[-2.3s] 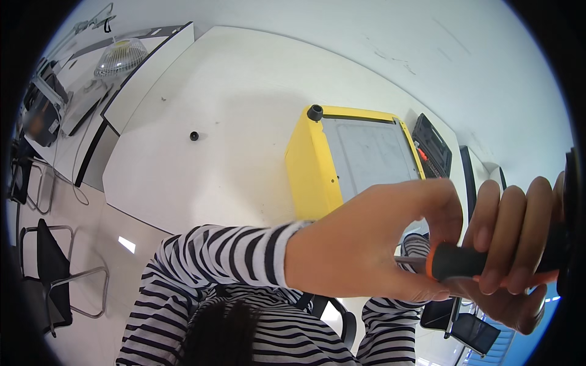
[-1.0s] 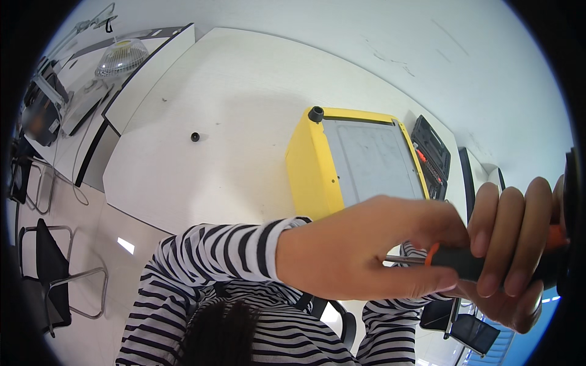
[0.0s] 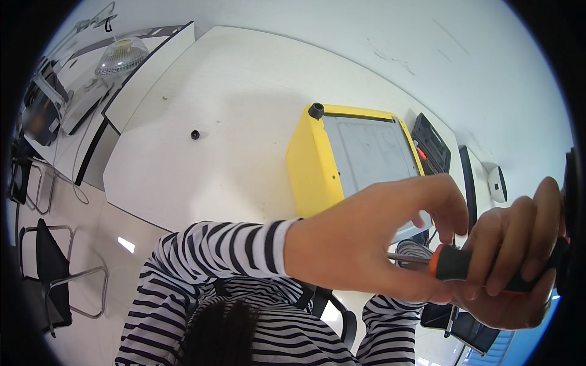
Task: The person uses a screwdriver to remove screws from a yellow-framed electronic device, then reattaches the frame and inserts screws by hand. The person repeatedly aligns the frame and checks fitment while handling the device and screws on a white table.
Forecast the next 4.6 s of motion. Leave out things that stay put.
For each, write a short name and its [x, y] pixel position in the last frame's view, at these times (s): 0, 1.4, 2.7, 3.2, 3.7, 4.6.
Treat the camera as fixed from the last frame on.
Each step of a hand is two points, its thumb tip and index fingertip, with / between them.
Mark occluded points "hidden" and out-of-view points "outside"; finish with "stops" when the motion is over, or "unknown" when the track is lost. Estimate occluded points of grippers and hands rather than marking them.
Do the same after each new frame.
orange and black screwdriver: [472, 264] [479, 278] [476, 259] [482, 249] [476, 238] [467, 224]
black rubber foot: hidden [356, 250] hidden hidden [364, 231] [326, 203]
left hand: [440, 306]/[450, 232] [350, 258]/[363, 242] [415, 272]/[428, 242] [449, 266]/[450, 226] [354, 237]/[370, 221] [314, 218]/[319, 204]
right hand: [535, 294]/[545, 242] [539, 314]/[559, 260] unknown

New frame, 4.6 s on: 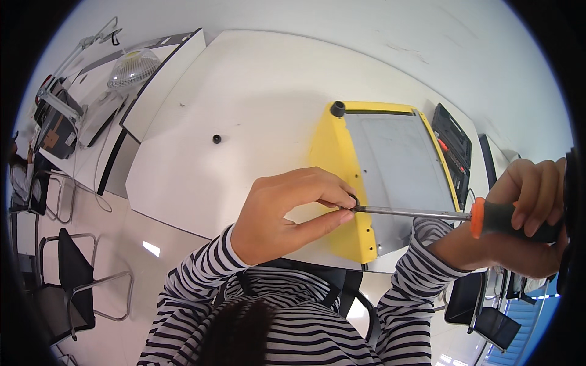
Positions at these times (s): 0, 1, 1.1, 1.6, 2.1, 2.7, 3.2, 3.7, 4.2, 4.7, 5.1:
orange and black screwdriver: [490, 218] [497, 261] [504, 210] [409, 39] [404, 46] [407, 83] [432, 65] [435, 77] [428, 74] [425, 82] [409, 89]
black rubber foot: [353, 201] [236, 154] stops
black rubber foot: [338, 109] [338, 109] [338, 109] [341, 111] [329, 137] [324, 178] [320, 168] hidden hidden hidden hidden
left hand: [341, 217]/[346, 203] [237, 156]/[237, 145] [252, 148]/[252, 132] [337, 122]/[339, 104] [337, 150]/[329, 133] [335, 196]/[330, 168] [387, 108]/[390, 100] [401, 125]/[386, 89] [390, 138]/[394, 88] [392, 152]/[394, 97] [391, 146]/[394, 70]

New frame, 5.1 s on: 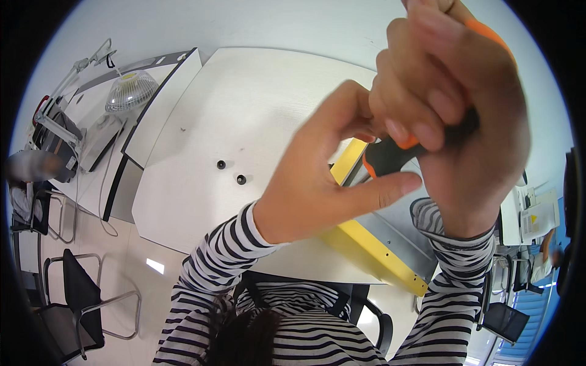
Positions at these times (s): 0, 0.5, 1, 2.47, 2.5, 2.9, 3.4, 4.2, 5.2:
orange and black screwdriver: [417, 139] [435, 147] [446, 142] [457, 141] [458, 141] [454, 141] [456, 137] [447, 128] [439, 121]
left hand: [397, 185]/[401, 111] [405, 187]/[407, 123] [408, 179]/[406, 132] [414, 185]/[407, 137] [411, 180]/[406, 139] [416, 184]/[416, 142] [416, 168]/[422, 146] [429, 195]/[410, 113] [397, 197]/[389, 113]
right hand: [485, 33]/[403, 25] [499, 40]/[427, 29] [516, 42]/[457, 28] unknown

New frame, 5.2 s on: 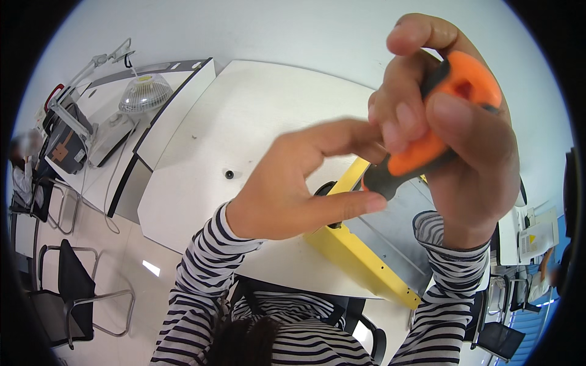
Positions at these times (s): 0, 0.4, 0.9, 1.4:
orange and black screwdriver: [421, 145] [419, 147] [432, 154] [432, 161]
left hand: [386, 210]/[382, 137] [372, 209]/[394, 152] [363, 209]/[402, 147] [331, 240]/[343, 214]
right hand: [437, 99]/[378, 39] [441, 104]/[391, 42] [490, 118]/[420, 38] [518, 107]/[473, 27]

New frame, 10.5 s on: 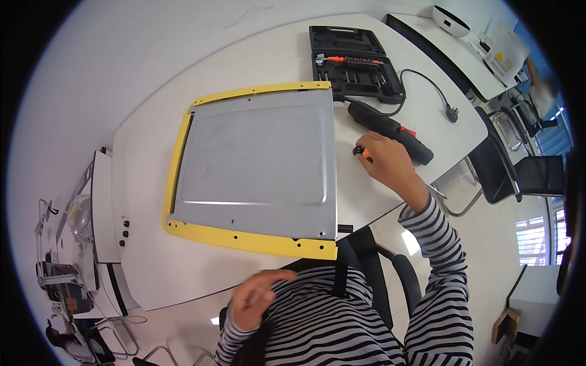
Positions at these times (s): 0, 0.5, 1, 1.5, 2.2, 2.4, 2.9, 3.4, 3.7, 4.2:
orange and black screwdriver: [367, 155] [399, 249] [275, 319] [255, 318] [273, 318] [290, 335] [373, 274] [368, 272] [372, 271] [386, 253]
black rubber foot: [358, 150] [381, 234] [255, 304] [126, 254] [123, 250] stops
left hand: [270, 290]/[282, 274] [354, 261]/[376, 249] [256, 305]/[263, 285] [135, 251]/[133, 248] [132, 249]/[124, 245] [127, 252]/[118, 248] [204, 242]/[183, 211] [212, 241]/[191, 220] [194, 239]/[169, 215] [202, 240]/[183, 211]
right hand: [363, 155]/[366, 149] [388, 243]/[390, 232] [271, 313]/[264, 300] [248, 319]/[230, 300] [265, 321]/[247, 303] [277, 331]/[258, 317] [336, 264]/[351, 236] [334, 258]/[343, 239] [340, 254]/[346, 237] [370, 228]/[374, 202]

